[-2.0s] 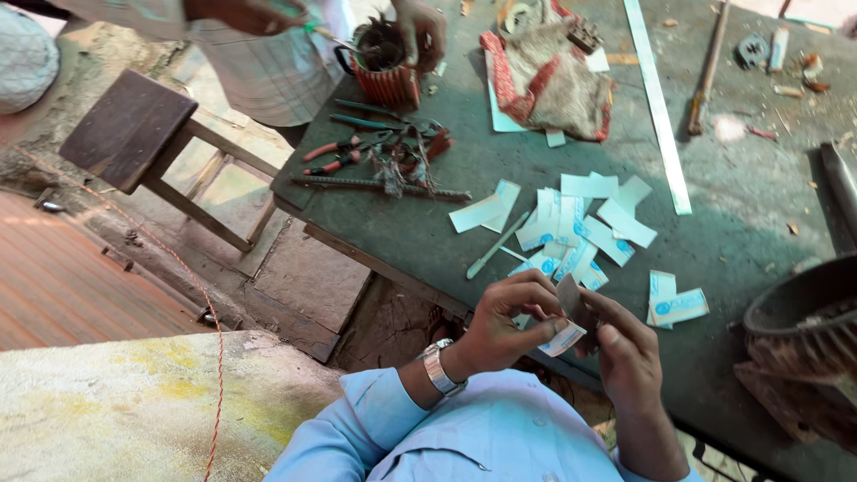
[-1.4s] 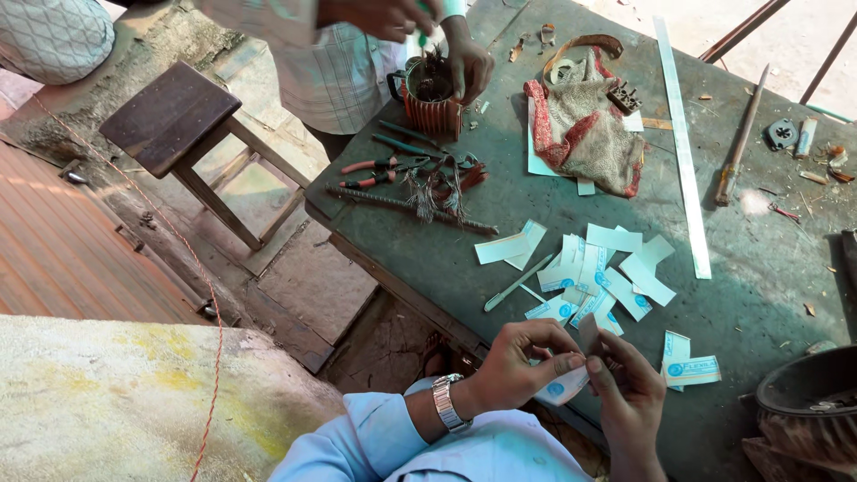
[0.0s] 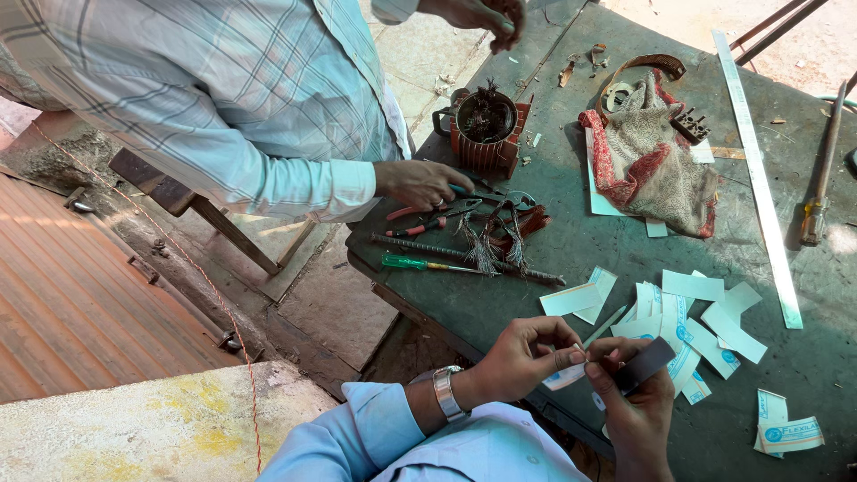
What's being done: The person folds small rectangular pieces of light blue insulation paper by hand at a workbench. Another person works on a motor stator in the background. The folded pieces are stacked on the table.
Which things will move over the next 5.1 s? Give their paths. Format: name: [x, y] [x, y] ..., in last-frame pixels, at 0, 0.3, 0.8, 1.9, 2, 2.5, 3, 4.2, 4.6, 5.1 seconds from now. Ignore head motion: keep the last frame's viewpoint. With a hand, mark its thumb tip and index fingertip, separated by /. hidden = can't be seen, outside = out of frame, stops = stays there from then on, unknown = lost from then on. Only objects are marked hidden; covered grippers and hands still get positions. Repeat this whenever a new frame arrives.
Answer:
light blue insulation paper piece with logo: [564, 375] [553, 374] [578, 380] outside outside outside [713, 468] outside stops
short flat steel blade: [635, 371] [621, 358] [638, 380] [695, 448] [696, 447] [715, 443] [785, 439] outside outside outside
left hand: [579, 359]/[580, 353] [570, 357]/[570, 357] [586, 368]/[580, 364] outside/[714, 481] outside [721, 481]/[723, 469] [709, 452]/[701, 447] [728, 475]/[722, 466] [716, 469]/[711, 468] [721, 478]/[712, 473]
right hand: [590, 365]/[615, 355] [586, 359]/[603, 346] [599, 374]/[615, 349] [711, 463]/[679, 427] [709, 461]/[677, 431] [726, 453]/[696, 421] [793, 461]/[790, 419] [727, 459]/[747, 437] [723, 462]/[744, 446] [726, 464]/[745, 450]

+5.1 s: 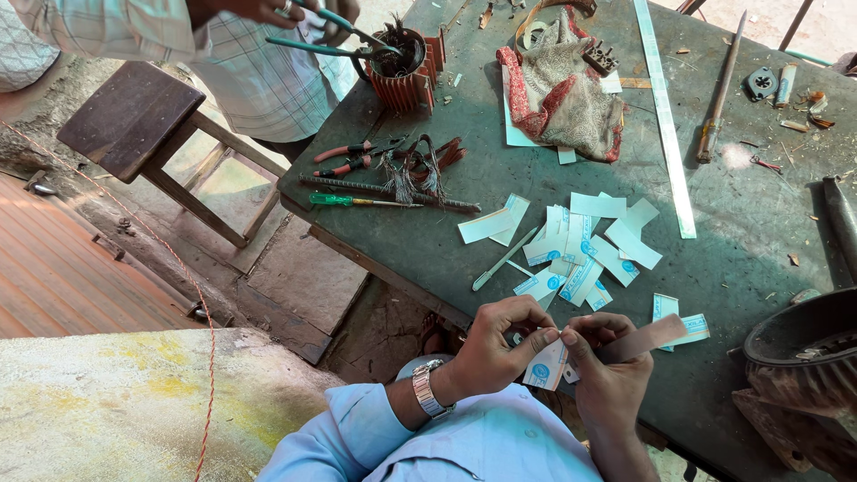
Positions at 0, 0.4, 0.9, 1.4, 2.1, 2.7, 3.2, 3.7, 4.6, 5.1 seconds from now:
light blue insulation paper piece with logo: [546, 363] [552, 362] [550, 359] [552, 364] [548, 363] [550, 358] [550, 359] [557, 364] [560, 345] [544, 335]
short flat steel blade: [629, 345] [639, 349] [636, 342] [635, 346] [609, 348] [607, 342] [609, 343] [615, 346] [567, 315] [553, 310]
left hand: [552, 335]/[548, 335] [558, 335]/[554, 335] [555, 334]/[551, 333] [553, 332]/[550, 335] [551, 329]/[548, 332] [555, 334]/[548, 332] [557, 334]/[549, 334] [562, 339]/[563, 341] [561, 329]/[556, 326] [545, 319]/[540, 315]
right hand: [570, 333]/[588, 320] [574, 333]/[603, 322] [573, 330]/[604, 332] [570, 334]/[598, 337] [561, 336]/[559, 332] [566, 331]/[559, 331] [569, 334]/[560, 331] [577, 338]/[571, 338] [584, 333]/[578, 303] [558, 322]/[552, 287]

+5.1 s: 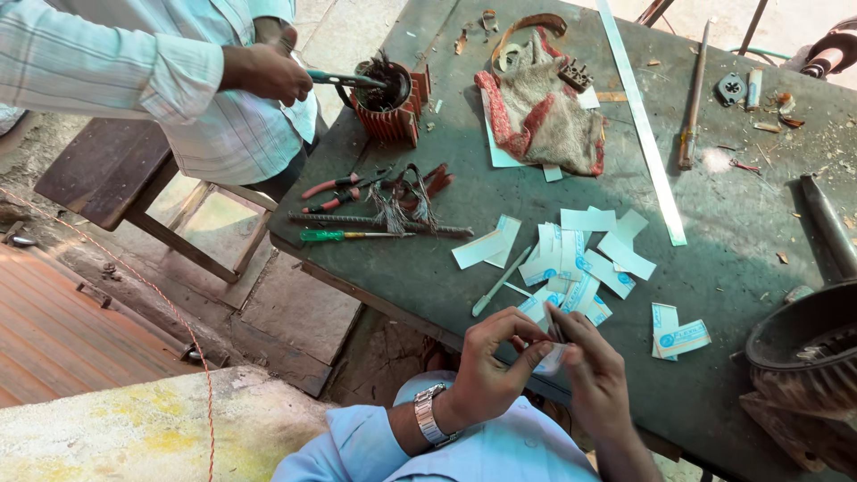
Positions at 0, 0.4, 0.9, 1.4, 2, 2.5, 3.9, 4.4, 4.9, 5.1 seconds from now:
light blue insulation paper piece with logo: [549, 359] [479, 335] [431, 324] [421, 316] [449, 340] [523, 351] [561, 338] [541, 393] [546, 359] [581, 303]
short flat steel blade: [556, 331] [510, 313] [449, 287] [437, 288] [465, 293] [544, 328] [624, 343] [580, 341] [599, 342] [648, 333]
left hand: [548, 343]/[543, 340] [481, 324]/[477, 322] [429, 299]/[429, 294] [418, 298]/[410, 295] [446, 304]/[443, 300] [514, 316]/[514, 318] [564, 325]/[560, 324] [578, 375]/[579, 330] [564, 340]/[552, 288] [558, 325]/[559, 300]
right hand: [561, 343]/[552, 307] [513, 321]/[509, 283] [453, 299]/[453, 272] [438, 296]/[438, 274] [469, 300]/[454, 289] [568, 321]/[543, 304] [616, 353]/[603, 321] [576, 369]/[569, 333] [585, 359]/[589, 309] [618, 335]/[637, 316]

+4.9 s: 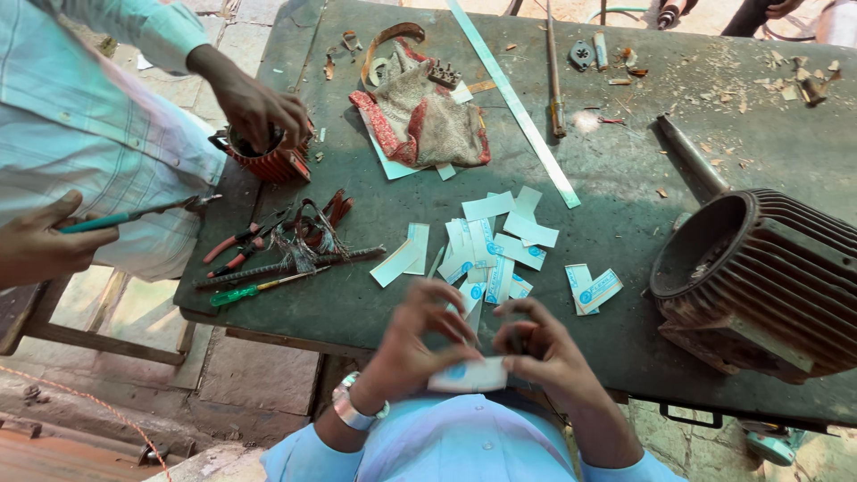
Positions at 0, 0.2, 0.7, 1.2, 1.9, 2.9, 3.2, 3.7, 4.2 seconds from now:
light blue insulation paper piece with logo: [469, 376] [488, 310] [474, 308] [477, 319] [452, 318] [493, 361] [499, 346] [486, 331] [486, 332]
short flat steel blade: [516, 341] [554, 320] [502, 314] [513, 345] [479, 315] [516, 318] [534, 304] [508, 322] [503, 326]
left hand: [475, 355]/[455, 305] [469, 340]/[467, 313] [488, 343]/[493, 338] [496, 356]/[499, 358] [474, 357]/[478, 352] [489, 398]/[485, 393] [485, 376]/[476, 379] [495, 332]/[499, 336] [499, 337]/[504, 333]
right hand: [505, 363]/[501, 311] [529, 330]/[542, 305] [501, 347]/[501, 300] [501, 344]/[480, 319] [490, 339]/[479, 306] [520, 342]/[508, 309] [526, 330]/[525, 298] [510, 343]/[498, 306] [511, 341]/[503, 316]

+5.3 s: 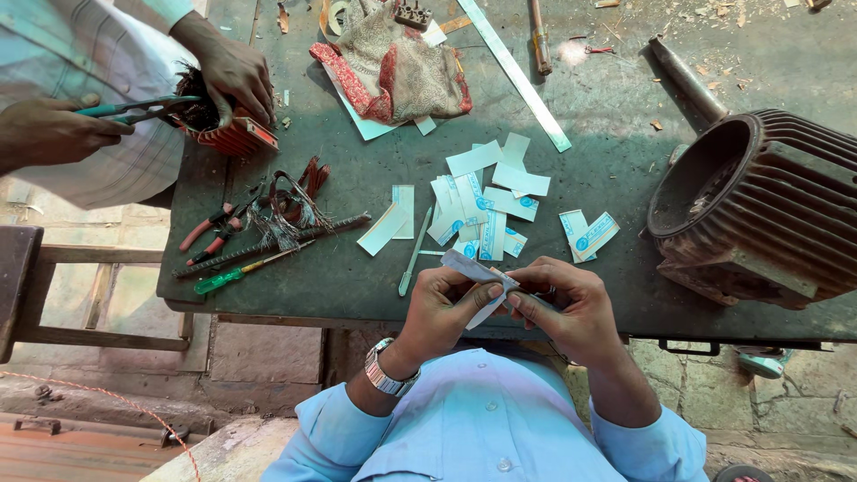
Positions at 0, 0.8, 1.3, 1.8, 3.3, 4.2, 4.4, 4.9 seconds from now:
light blue insulation paper piece with logo: [487, 285] [484, 287] [485, 287] [483, 288] [492, 305] [506, 297] [514, 291] [512, 303]
short flat steel blade: [498, 277] [495, 279] [496, 279] [499, 280] [483, 259] [557, 258] [558, 269] [550, 282]
left hand: [496, 290]/[505, 280] [496, 292]/[502, 280] [497, 291]/[503, 280] [497, 291]/[502, 282] [497, 271]/[489, 287] [508, 282]/[508, 266] [508, 285]/[510, 278] [511, 294]/[510, 288]
right hand: [512, 300]/[504, 277] [512, 300]/[504, 281] [512, 301]/[503, 280] [510, 302]/[506, 264] [505, 292]/[503, 259] [522, 294]/[526, 278] [525, 292]/[529, 279] [519, 300]/[522, 292]

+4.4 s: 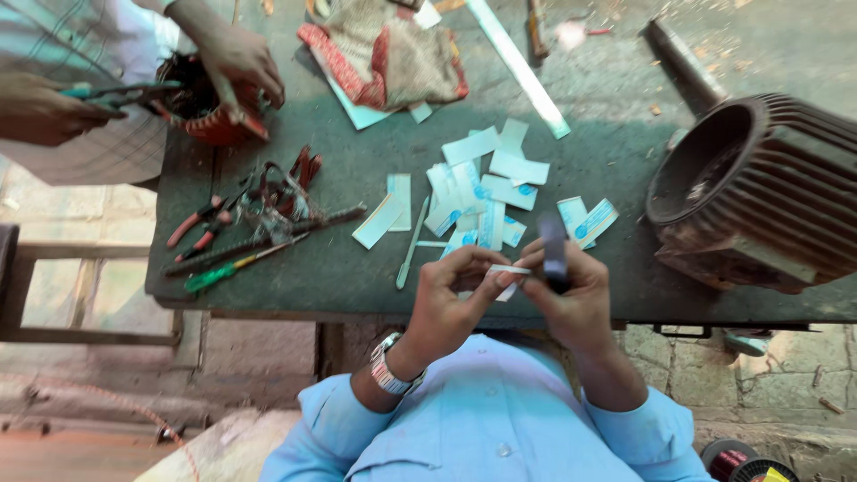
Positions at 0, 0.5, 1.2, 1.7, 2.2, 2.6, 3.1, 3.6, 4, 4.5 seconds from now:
light blue insulation paper piece with logo: [509, 280] [507, 291] [518, 302] [541, 307] [548, 304] [533, 317] [538, 314] [537, 307] [529, 312] [531, 322]
short flat steel blade: [553, 256] [545, 269] [552, 262] [593, 263] [599, 281] [605, 276] [595, 269] [597, 260] [593, 266] [589, 259]
left hand: [503, 274]/[505, 267] [506, 283]/[505, 277] [515, 297]/[514, 289] [535, 296]/[537, 287] [540, 300]/[544, 290] [539, 303]/[538, 295] [538, 299]/[536, 296] [534, 313]/[535, 294] [531, 300]/[529, 293] [523, 295]/[524, 297]
right hand: [520, 280]/[524, 267] [514, 289]/[517, 280] [522, 301]/[524, 295] [549, 298]/[552, 292] [551, 312]/[554, 297] [553, 309]/[553, 300] [553, 302]/[550, 298] [557, 298]/[554, 294] [551, 303]/[546, 295] [558, 303]/[547, 300]

